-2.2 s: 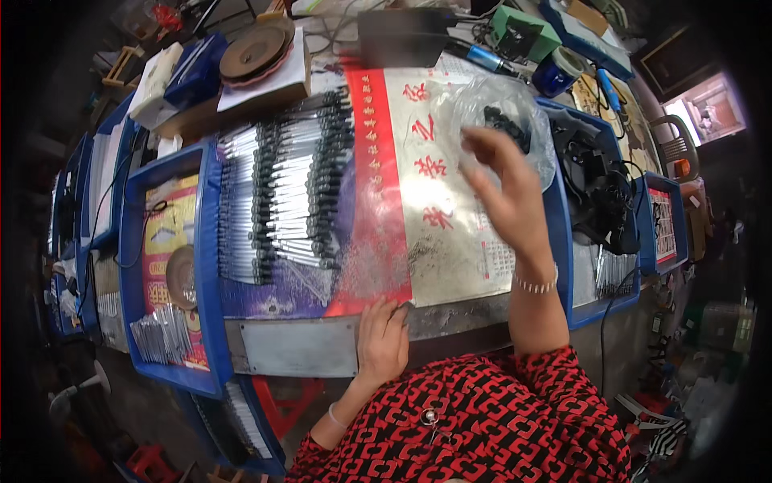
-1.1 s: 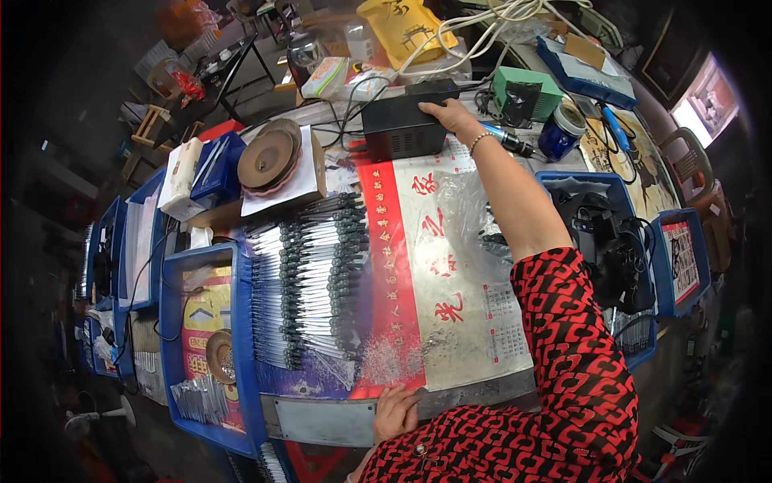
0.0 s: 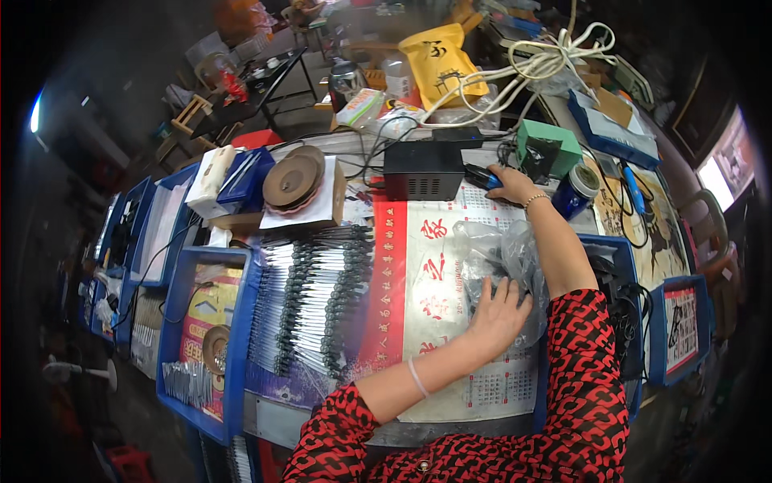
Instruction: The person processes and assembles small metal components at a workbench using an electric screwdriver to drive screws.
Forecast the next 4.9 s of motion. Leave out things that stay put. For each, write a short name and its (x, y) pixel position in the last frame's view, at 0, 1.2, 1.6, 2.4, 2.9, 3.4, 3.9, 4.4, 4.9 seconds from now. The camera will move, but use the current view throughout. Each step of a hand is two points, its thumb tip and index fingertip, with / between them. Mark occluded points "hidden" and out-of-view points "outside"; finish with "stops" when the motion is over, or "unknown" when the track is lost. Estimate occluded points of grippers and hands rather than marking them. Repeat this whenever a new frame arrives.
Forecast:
blue and black electric screwdriver: (497, 184) (571, 435) hidden hidden outside outside outside outside outside
clear plastic bag of dark parts: (501, 272) (503, 308) (503, 308) (511, 276) (510, 273) (512, 289) stops
left hand: (514, 319)/(525, 298) (413, 427)/(421, 406) (464, 383)/(474, 358) (489, 269)/(476, 238) (505, 290)/(499, 263) outside/(475, 482) outside (365, 446)/(366, 433) (320, 357)/(321, 350)
right hand: (490, 197)/(490, 171) (634, 334)/(618, 271) unknown

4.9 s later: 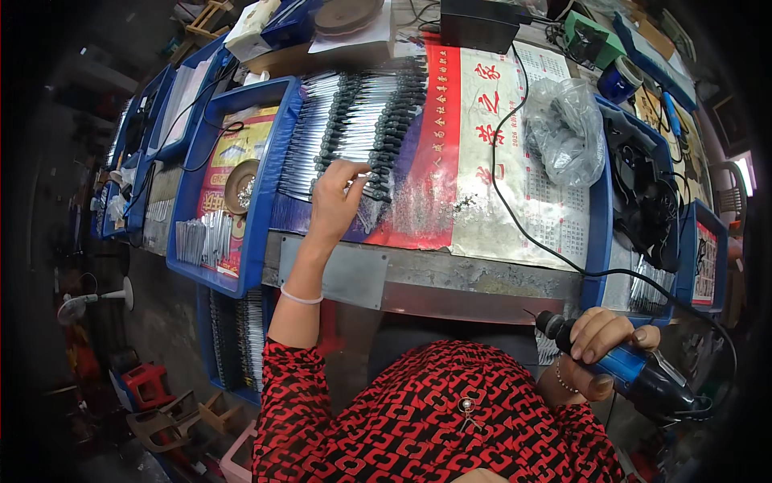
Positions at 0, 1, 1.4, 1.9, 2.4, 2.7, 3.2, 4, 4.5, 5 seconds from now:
blue and black electric screwdriver: (621, 363) (597, 367) (607, 378) (628, 354) (613, 326) (613, 315) (606, 300) (553, 227) (561, 249) (556, 307)
metal drawing compass with dark head: hidden hidden (373, 144) (463, 280) (458, 310) (459, 301) (452, 291) (441, 282) (450, 258) (473, 256)
left hand: (364, 178)/(366, 170) (382, 168)/(382, 161) (369, 144)/(370, 136) (464, 285)/(468, 273) (461, 312)/(466, 306) (457, 303)/(462, 296) (451, 290)/(457, 287) (440, 270)/(448, 274) (443, 247)/(455, 251) (464, 241)/(484, 249)
right hand: (595, 389)/(641, 334) (549, 392)/(601, 339) (557, 398)/(607, 347) (619, 374)/(665, 325) (588, 340)/(643, 292) (592, 344)/(643, 280) (587, 316)/(643, 266) (517, 221)/(563, 183) (537, 249)/(585, 202) (533, 346)/(597, 273)

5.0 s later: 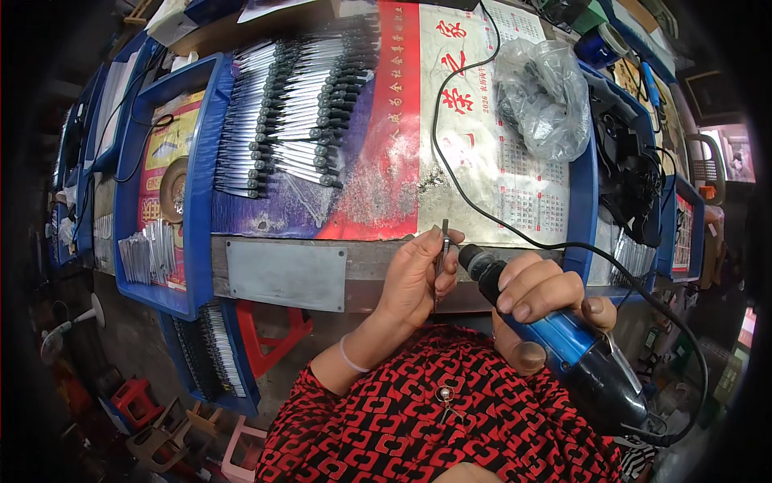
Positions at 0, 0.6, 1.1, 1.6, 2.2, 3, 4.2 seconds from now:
blue and black electric screwdriver: (557, 336) (548, 263) (523, 233) (558, 365) (536, 400) (506, 407) (410, 288)
metal drawing compass with dark head: (444, 245) (394, 258) (391, 266) (403, 270) (404, 282) (367, 322) (379, 308)
left hand: (433, 229)/(455, 235) (377, 245)/(398, 248) (367, 254)/(400, 254) (381, 249)/(405, 258) (384, 264)/(415, 276) (368, 324)/(367, 322) (378, 309)/(390, 320)
right hand: (529, 375)/(608, 300) (514, 273)/(579, 209) (482, 226)/(527, 169) (548, 423)/(632, 324) (493, 441)/(593, 375) (484, 431)/(532, 384) (388, 323)/(392, 285)

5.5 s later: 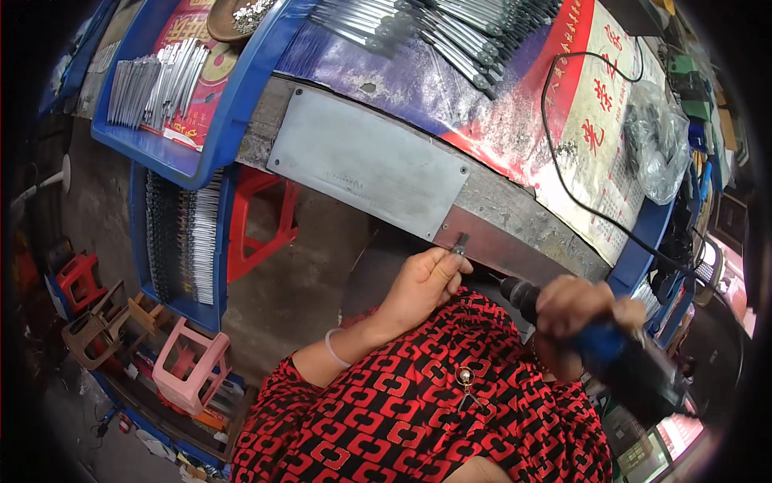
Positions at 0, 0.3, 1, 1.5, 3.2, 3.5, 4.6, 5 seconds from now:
blue and black electric screwdriver: (600, 344) (543, 373) (527, 364) (524, 363) (534, 362) (566, 245) (524, 221) (524, 221)
metal drawing compass with dark head: (457, 252) (456, 255) (457, 255) (459, 259) (456, 256) (453, 259) (461, 267) (461, 260)
left hand: (458, 257)/(468, 272) (457, 262)/(467, 275) (460, 264)/(458, 283) (462, 267)/(459, 284) (459, 266)/(463, 281) (452, 266)/(467, 273) (456, 275)/(464, 264) (455, 267)/(460, 256)
right hand: (557, 370)/(618, 312) (495, 402)/(556, 375) (473, 377)/(529, 352) (470, 378)/(515, 348) (484, 378)/(531, 330) (511, 260)/(543, 213) (444, 297)/(447, 300) (441, 289)/(443, 296)

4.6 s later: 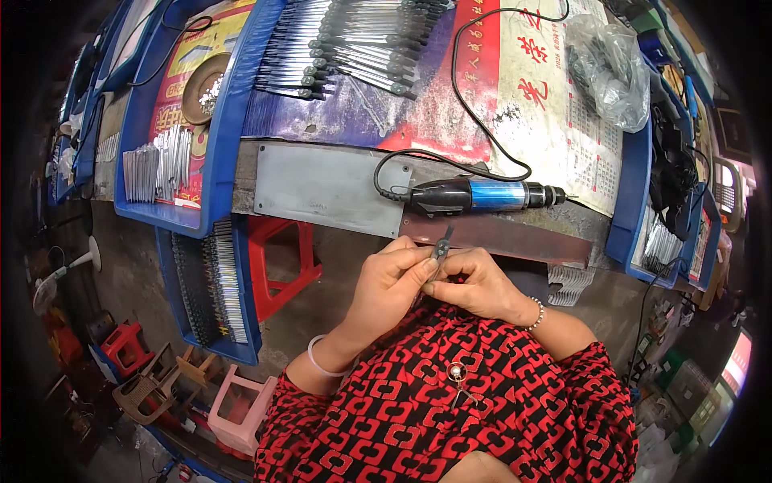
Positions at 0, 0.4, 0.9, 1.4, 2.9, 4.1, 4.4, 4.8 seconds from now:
blue and black electric screwdriver: (485, 196) (485, 196) (485, 196) (485, 196) (497, 325) (463, 325) (480, 328) (476, 321)
left hand: (431, 263)/(440, 252) (430, 256)/(435, 246) (426, 266)/(433, 251) (424, 270)/(431, 256) (442, 255)/(454, 266) (443, 256)/(443, 279) (444, 256)/(451, 272) (445, 257)/(456, 267)
right hand: (429, 288)/(435, 291) (425, 280)/(431, 287) (421, 289)/(423, 292) (424, 297)/(429, 302) (470, 364)/(515, 301) (433, 358)/(460, 306) (447, 364)/(481, 299) (448, 362)/(481, 296)

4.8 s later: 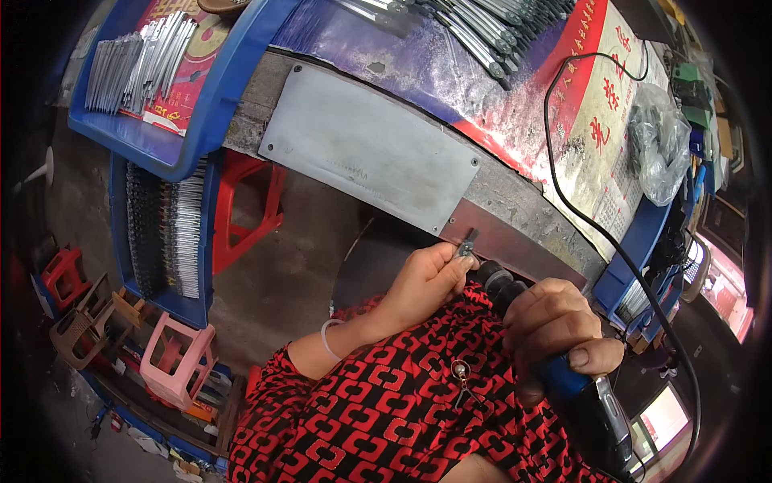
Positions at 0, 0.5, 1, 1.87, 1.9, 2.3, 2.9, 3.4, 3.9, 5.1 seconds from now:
blue and black electric screwdriver: (561, 374) (550, 373) (519, 196) (530, 207) stops
metal drawing compass with dark head: (464, 250) (461, 248) (466, 264) (456, 264) (455, 264) (457, 261) (441, 275) (431, 278) (417, 272) (444, 275)
left hand: (467, 262)/(473, 273) (465, 260)/(466, 277) (459, 274)/(468, 262) (449, 275)/(457, 265) (448, 276)/(456, 265) (447, 272)/(456, 259) (429, 289)/(441, 274) (441, 274)/(453, 263) (416, 281)/(427, 271) (435, 283)/(432, 285)
right hand: (513, 403)/(580, 358) (500, 403)/(562, 356) (500, 212)/(529, 172) (437, 297)/(437, 298) (437, 297)/(437, 299) (433, 291)/(427, 292) (420, 307)/(417, 303) (424, 307)/(417, 312) (443, 293)/(437, 295) (456, 275)/(448, 277)

